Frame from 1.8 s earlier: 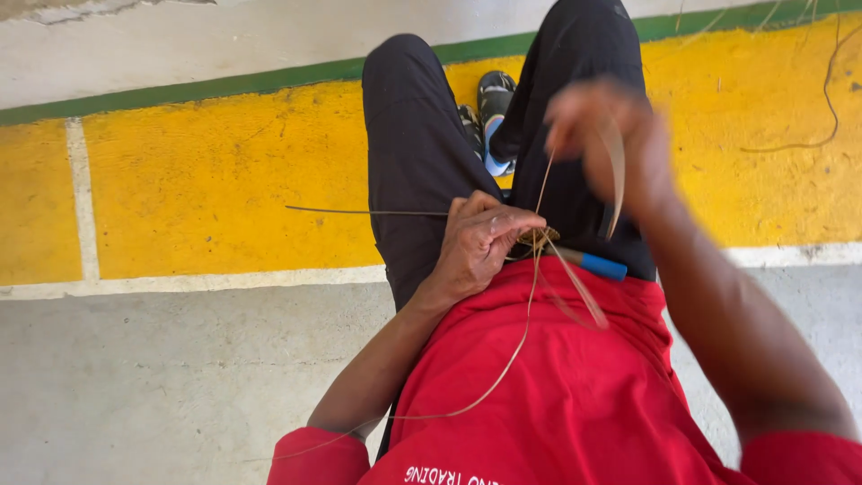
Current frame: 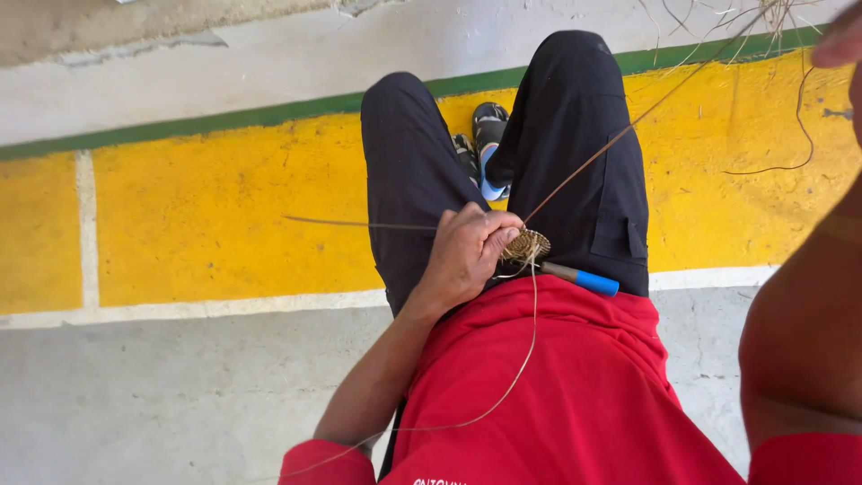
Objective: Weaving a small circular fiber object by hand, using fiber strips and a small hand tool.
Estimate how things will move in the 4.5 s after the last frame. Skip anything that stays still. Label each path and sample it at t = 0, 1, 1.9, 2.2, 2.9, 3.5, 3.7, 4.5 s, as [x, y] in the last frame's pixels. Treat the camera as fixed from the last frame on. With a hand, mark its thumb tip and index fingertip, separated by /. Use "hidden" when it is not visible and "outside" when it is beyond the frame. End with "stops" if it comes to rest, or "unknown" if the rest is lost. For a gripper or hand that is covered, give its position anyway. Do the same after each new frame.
small round woven fiber disc: [527, 245] [517, 244] [517, 245] [509, 248] [517, 242] [522, 225] [524, 222] [523, 217]
blue-handled awl: [579, 278] [579, 278] [579, 278] [571, 282] [551, 294] [546, 254] [547, 254] [548, 273]
long tan fiber strip: hidden hidden [517, 143] [554, 259] [510, 294] [584, 207] [584, 200] [616, 132]
left hand: [517, 232]/[521, 230] [510, 212]/[515, 223] [513, 233]/[516, 215] [509, 235]/[513, 215] [508, 231]/[499, 222] [510, 229]/[499, 220] [512, 231]/[500, 220] [512, 233]/[506, 224]

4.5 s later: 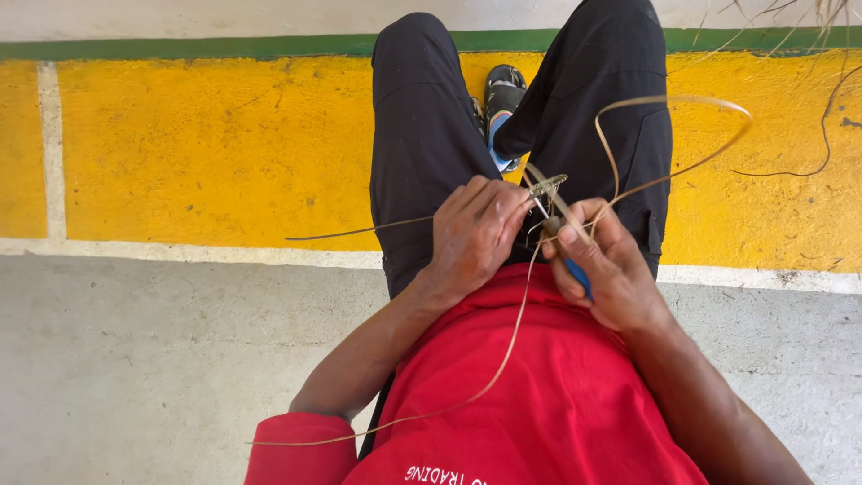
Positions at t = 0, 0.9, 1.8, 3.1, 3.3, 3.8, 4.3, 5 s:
small round woven fiber disc: [545, 187] [521, 224] [524, 224] [535, 237] [534, 239] [536, 244] [531, 240] [542, 235]
blue-handled awl: [566, 252] hidden hidden [600, 270] stops
long tan fiber strip: [667, 100] [562, 268] [508, 231] [505, 263] [514, 293] [493, 258] [616, 131] [624, 156]
left hand: [530, 203]/[525, 192] [527, 216]/[522, 200] [521, 216]/[527, 204] [526, 229]/[531, 223] [532, 232]/[538, 220] [528, 233]/[544, 224] [531, 235]/[546, 220] [536, 226]/[549, 215]
right hand: [569, 230]/[573, 229] [547, 212]/[557, 203] [538, 220]/[542, 211] [561, 194]/[556, 190] [573, 232]/[561, 224] [554, 209]/[548, 200] [726, 50]/[709, 43] [562, 208]/[559, 198]

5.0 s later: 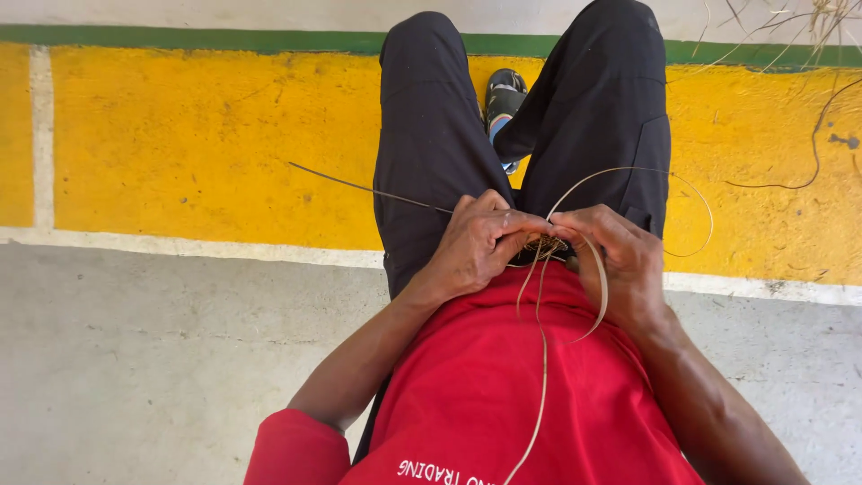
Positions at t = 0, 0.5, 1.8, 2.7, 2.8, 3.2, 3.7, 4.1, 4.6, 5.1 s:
long tan fiber strip: [626, 168] [588, 258] hidden [626, 202] [628, 193] [577, 109] [595, 116] [606, 302] [558, 278] [498, 354]
left hand: [538, 234]/[551, 224] [535, 237]/[549, 226] [534, 213]/[543, 210] [533, 208]/[544, 205] [534, 205]/[543, 201] [536, 225]/[533, 214] [538, 223]/[529, 214] [539, 228]/[534, 222] [549, 236]/[547, 230] [545, 233]/[563, 227]
right hand: [565, 217]/[562, 207] [572, 166]/[564, 172] unknown

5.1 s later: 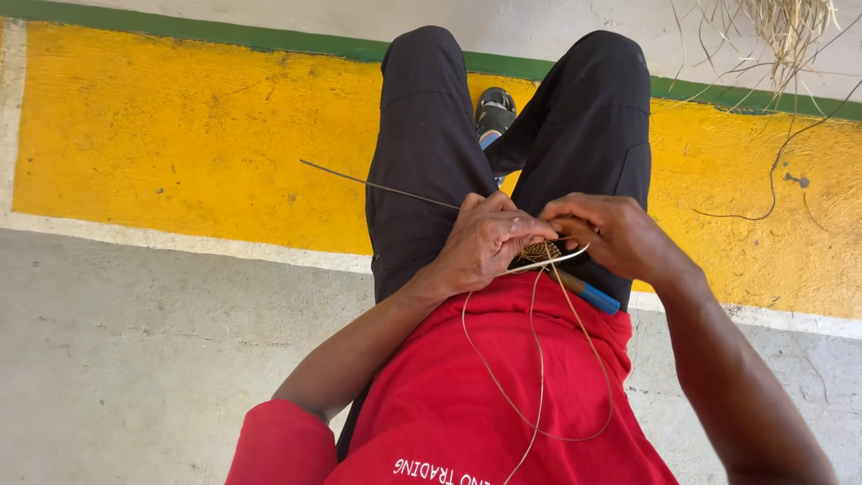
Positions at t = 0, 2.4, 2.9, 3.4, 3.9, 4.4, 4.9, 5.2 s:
small round woven fiber disc: [537, 249] [518, 236] [506, 231] [507, 232] [504, 234] [503, 236] stops
long tan fiber strip: [485, 357] [603, 119] [551, 120] [585, 77] [569, 157] [530, 233] [473, 129] [511, 252]
left hand: [538, 241]/[555, 236] [526, 211]/[523, 217] [515, 196]/[510, 208] [510, 195]/[511, 213] [503, 211]/[513, 205] [504, 215]/[515, 205] stops
right hand: [565, 221]/[553, 206] [842, 55]/[841, 44] [533, 230]/[520, 231] [602, 232]/[604, 229] [542, 219]/[543, 212] [521, 226]/[534, 217] [520, 228]/[525, 219] [516, 234]/[524, 224]

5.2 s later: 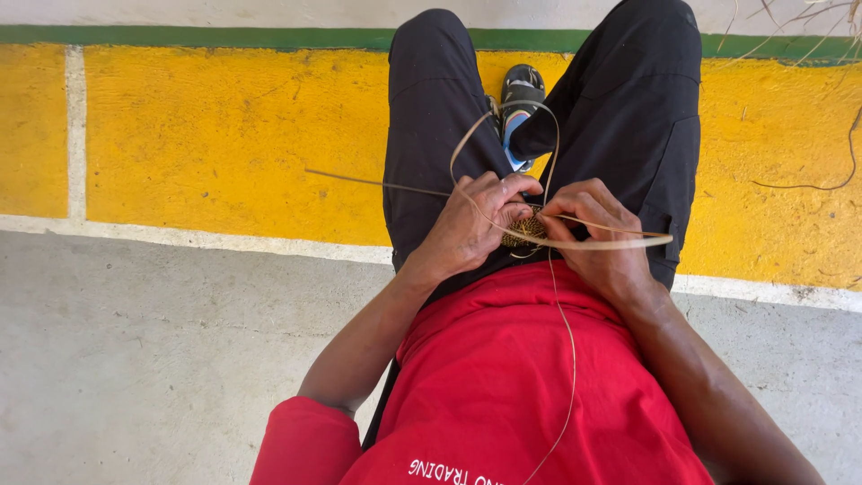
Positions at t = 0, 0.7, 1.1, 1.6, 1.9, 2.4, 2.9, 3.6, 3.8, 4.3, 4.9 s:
small round woven fiber disc: [524, 228] [528, 239] [538, 253] [541, 238] [549, 236] [553, 242] [548, 243] [538, 231] [548, 251] stops
long tan fiber strip: [539, 241] [512, 241] [466, 406] [606, 170] [542, 326] [582, 203] [581, 303] [554, 266] [559, 192] [628, 335] [614, 105]
left hand: [530, 210]/[536, 190] [524, 226]/[526, 221] [535, 248]/[533, 235] [539, 232]/[543, 218] [544, 223]/[550, 218] [548, 233]/[553, 227] [545, 235]/[563, 226] [534, 210]/[546, 203] [543, 237]/[558, 230] [542, 235]/[558, 227] [547, 229]/[552, 213]
right hand: [544, 222]/[552, 211] [554, 234]/[551, 218] [546, 241]/[539, 232] [643, 137]/[645, 136] [564, 200]/[567, 195] [578, 199]/[582, 195] [578, 244]/[575, 229] [553, 153]/[550, 171] [570, 139]/[589, 161] [561, 199]/[564, 201] outside

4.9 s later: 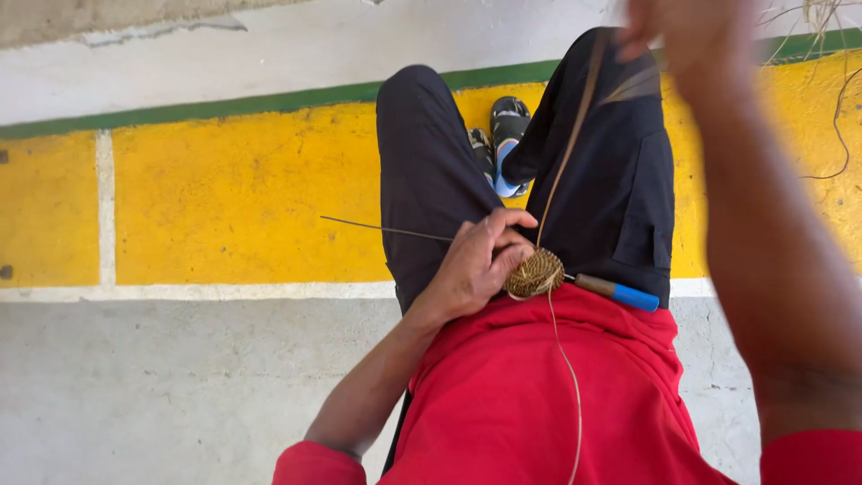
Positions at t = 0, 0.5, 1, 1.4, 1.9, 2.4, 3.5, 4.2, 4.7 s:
small round woven fiber disc: [533, 272] [524, 265] [523, 263] [522, 266] [518, 269] [513, 278] [524, 278] stops
long tan fiber strip: [576, 128] [520, 165] [579, 151] [637, 137] [683, 103] [627, 112] [464, 463] [552, 174] [532, 229]
left hand: [531, 248]/[535, 232] [519, 232]/[536, 226] [512, 219]/[528, 221] [512, 236]/[515, 231] [518, 241]/[516, 236] [513, 254]/[513, 250] [513, 268]/[526, 262] [513, 268]/[523, 261] [517, 261]/[526, 254]
right hand: [620, 6]/[601, 23] [558, 245]/[546, 228] unknown

